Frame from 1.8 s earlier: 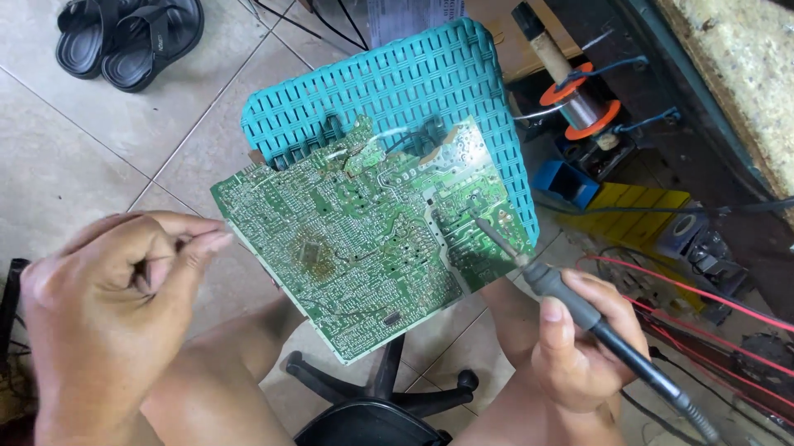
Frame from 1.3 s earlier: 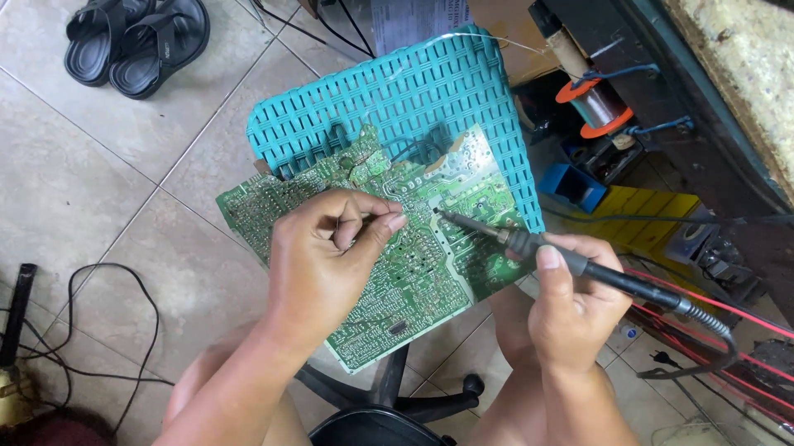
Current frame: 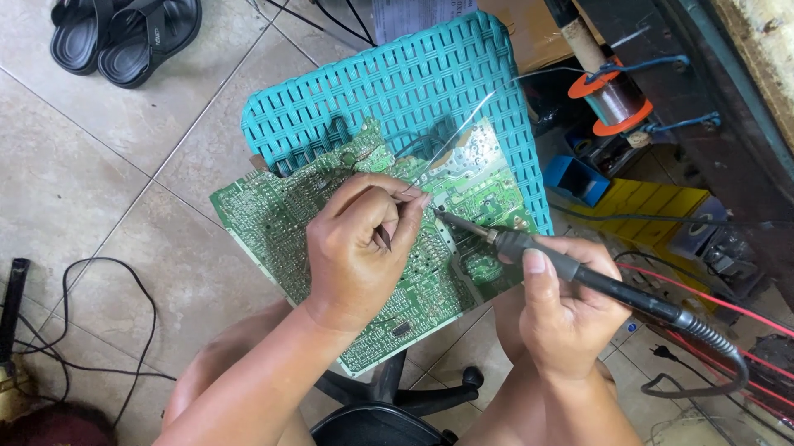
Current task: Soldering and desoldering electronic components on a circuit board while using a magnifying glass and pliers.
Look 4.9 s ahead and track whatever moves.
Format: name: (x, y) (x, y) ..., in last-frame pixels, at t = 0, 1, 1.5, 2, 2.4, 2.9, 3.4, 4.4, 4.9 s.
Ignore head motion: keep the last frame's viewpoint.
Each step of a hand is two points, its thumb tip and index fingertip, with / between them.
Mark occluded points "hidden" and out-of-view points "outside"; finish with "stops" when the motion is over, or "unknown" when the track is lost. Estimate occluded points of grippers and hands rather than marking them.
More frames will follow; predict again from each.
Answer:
broken green circuit board: (377, 244) (377, 244) (380, 247) (390, 257) (394, 259) (393, 257) (393, 258) (400, 261) (401, 261)
soldering iron: (563, 265) (563, 262) (546, 324) (508, 363) (471, 337) (467, 330) (473, 332) (515, 318) (516, 301)
solder wire: (462, 128) (464, 124) (410, 53) (436, 79) (428, 87) (430, 96) (432, 85) (435, 111) (435, 111)
green-handled cutter blade: (383, 237) (387, 236) (355, 211) (356, 219) (345, 224) (347, 230) (362, 235) (391, 245) (380, 262)
left hand: (418, 200)/(388, 239) (421, 199)/(390, 240) (393, 167)/(358, 217) (394, 200)/(359, 235) (387, 204)/(351, 241) (387, 204)/(354, 242) (390, 205)/(346, 241) (413, 262)/(411, 260) (403, 254)/(400, 251)
right hand: (532, 255)/(539, 245) (533, 252)/(536, 245) (532, 328)/(556, 297) (486, 354)/(517, 338) (446, 331)/(475, 322) (444, 322)/(469, 312) (447, 325)/(475, 314) (496, 318)/(516, 299) (499, 296)/(514, 279)

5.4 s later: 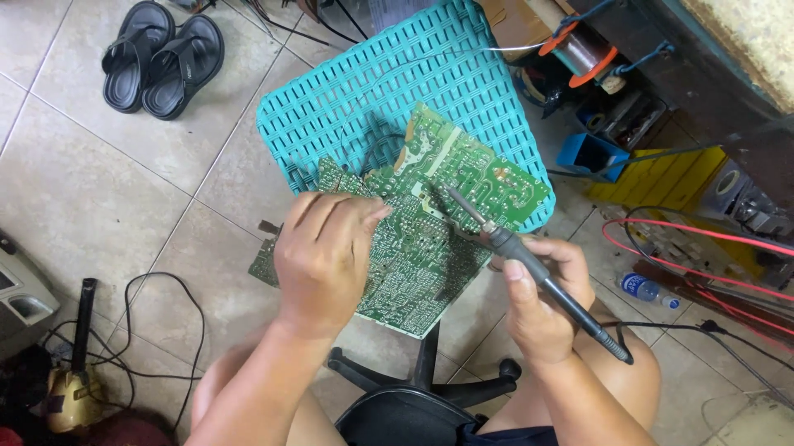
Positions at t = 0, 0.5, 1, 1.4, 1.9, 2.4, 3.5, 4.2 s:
soldering iron: (531, 265) (530, 258) (518, 265) (519, 263) (521, 262) (547, 256) (547, 195) (540, 197)
green-handled cutter blade: (375, 216) (373, 206) (370, 216) (368, 222) (395, 246) (402, 238) (405, 233) (408, 231)
left hand: (378, 202)/(375, 208) (352, 214)/(375, 205) (373, 217)/(383, 211) (382, 220)/(387, 220) (404, 242)/(404, 235) (411, 238)/(409, 231) (409, 238)/(407, 225) (409, 239)/(407, 225)
right hand: (505, 258)/(525, 242) (508, 258)/(521, 241) (499, 262)/(510, 248) (502, 260)/(513, 245) (500, 257)/(511, 242) (530, 240)/(535, 226) (519, 196)/(519, 191) (510, 198)/(511, 190)

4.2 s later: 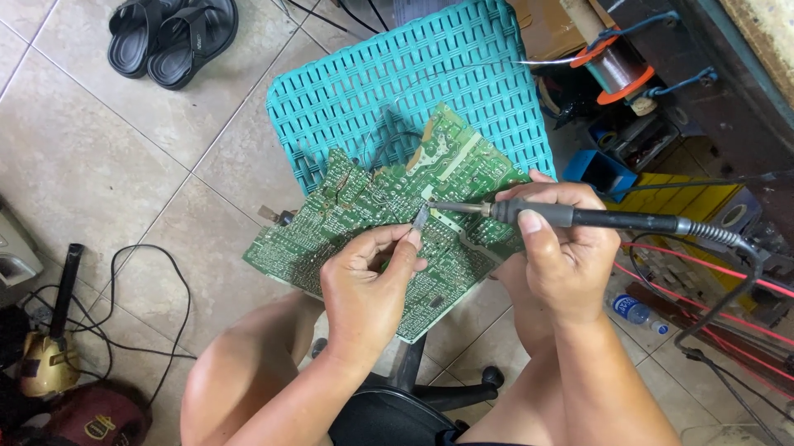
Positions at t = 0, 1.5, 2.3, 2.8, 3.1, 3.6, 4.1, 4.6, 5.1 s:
broken green circuit board: (399, 227) (399, 227) (399, 227) (399, 227) (399, 227) (399, 227) (408, 203) (402, 192) (402, 192)
soldering iron: (558, 216) (558, 219) (619, 260) (625, 262) (610, 250) (592, 220) (609, 235) (604, 217) (596, 216)
green-handled cutter blade: (412, 233) (421, 220) outside outside hidden hidden hidden hidden hidden
black and yellow desoldering pump: hidden hidden hidden outside (254, 170) (232, 299) (250, 181) (215, 149) (341, 197)
left hand: (415, 242)/(413, 227) (429, 229)/(428, 222) outside outside unknown
right hand: (527, 213)/(527, 205) (527, 219)/(533, 207) (596, 253)/(598, 235) (598, 254)/(606, 235) (589, 248)/(591, 234) (566, 220)/(570, 196) (584, 228)/(583, 208) (587, 215)/(583, 203) (576, 215)/(575, 205)

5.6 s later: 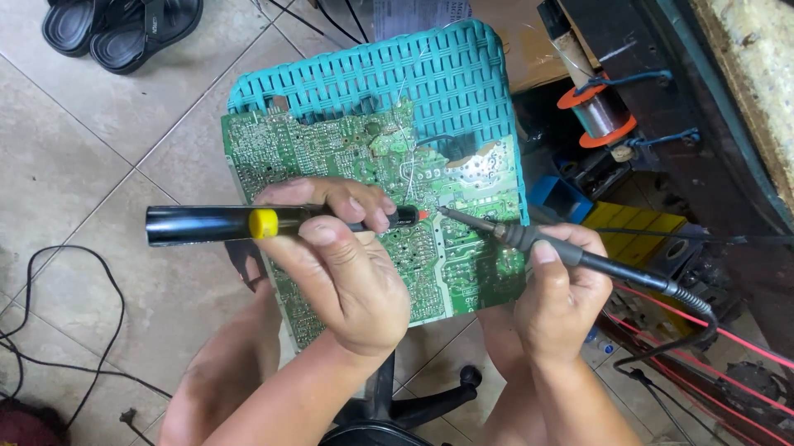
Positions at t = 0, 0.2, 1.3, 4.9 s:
broken green circuit board: (375, 219) (375, 219) (375, 219) (385, 242)
black and yellow desoldering pump: (288, 222) (307, 213) (281, 239) (267, 159)
left hand: (317, 221)/(309, 192) (328, 212)/(321, 186) (213, 264)/(334, 285) (367, 166)/(301, 95)
right hand: (545, 249)/(547, 238) (544, 248)/(545, 238) (547, 253)/(547, 242) outside

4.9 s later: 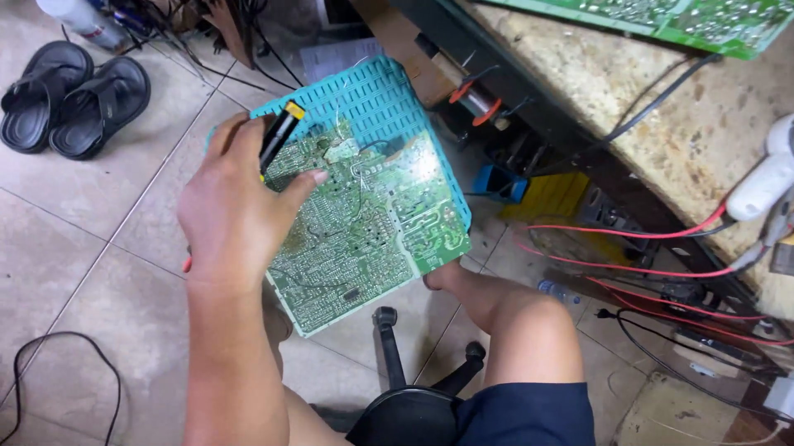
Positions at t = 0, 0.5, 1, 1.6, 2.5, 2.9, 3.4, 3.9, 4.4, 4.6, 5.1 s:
broken green circuit board: (350, 229) (338, 227) (337, 225) stops
black and yellow desoldering pump: (248, 177) (287, 181) (290, 185) (296, 189) (297, 189) (297, 188) (296, 186) (298, 185) (300, 187) (300, 187) (305, 200)
blue-handled cutting pliers: hidden (423, 235) (421, 231) (422, 233) (424, 231) (421, 233) (420, 234) (439, 226) (422, 229) stops
left hand: (321, 172)/(261, 131) (357, 195)/(298, 144) (358, 199)/(299, 154) (361, 202)/(305, 160) (363, 201)/(306, 160) (362, 201)/(307, 159) (363, 199)/(306, 158) (360, 199)/(306, 157) (361, 200)/(309, 158) (361, 200)/(310, 161) (365, 209)/(318, 175)
right hand: (711, 305)/(695, 298) (423, 252)/(439, 248) (413, 247)/(435, 249) (413, 249)/(435, 254) (417, 252)/(435, 254) (412, 252)/(433, 253) (419, 252)/(432, 260) (422, 243)/(442, 242) (411, 249)/(435, 250) (410, 251)/(435, 254) (410, 258)/(439, 265)

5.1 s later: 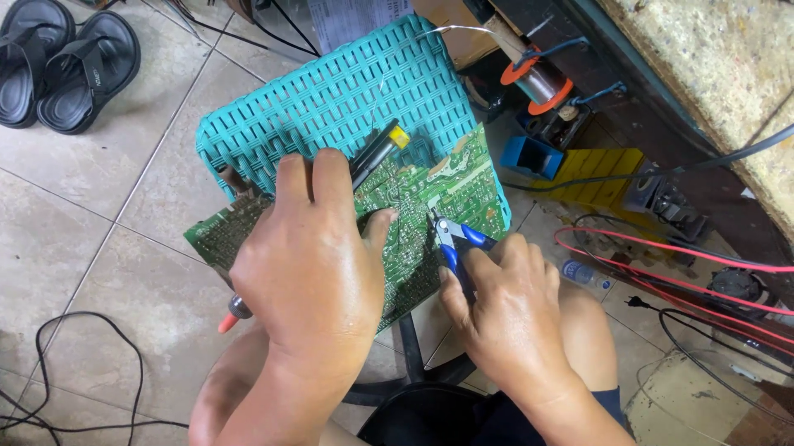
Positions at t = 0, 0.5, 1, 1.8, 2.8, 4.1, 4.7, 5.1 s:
black and yellow desoldering pump: (319, 219) (324, 224) (322, 218) (314, 210) (306, 195) (297, 189) (289, 183) (295, 285)
blue-handled cutting pliers: (459, 245) (460, 249) (458, 246) (457, 243) (455, 235) (450, 226) outside outside
left hand: (392, 224)/(335, 192) (394, 230)/(340, 199) (393, 229)/(340, 197) (389, 214)/(326, 183) (384, 202)/(315, 162) (378, 192)/(304, 148) (363, 187)/(284, 140) (331, 272)/(313, 224)
right hand: (443, 276)/(475, 282) (441, 280)/(472, 283) (442, 277)/(472, 285) (443, 267)/(474, 283) (451, 252)/(475, 260) (444, 244)/(473, 261) outside outside

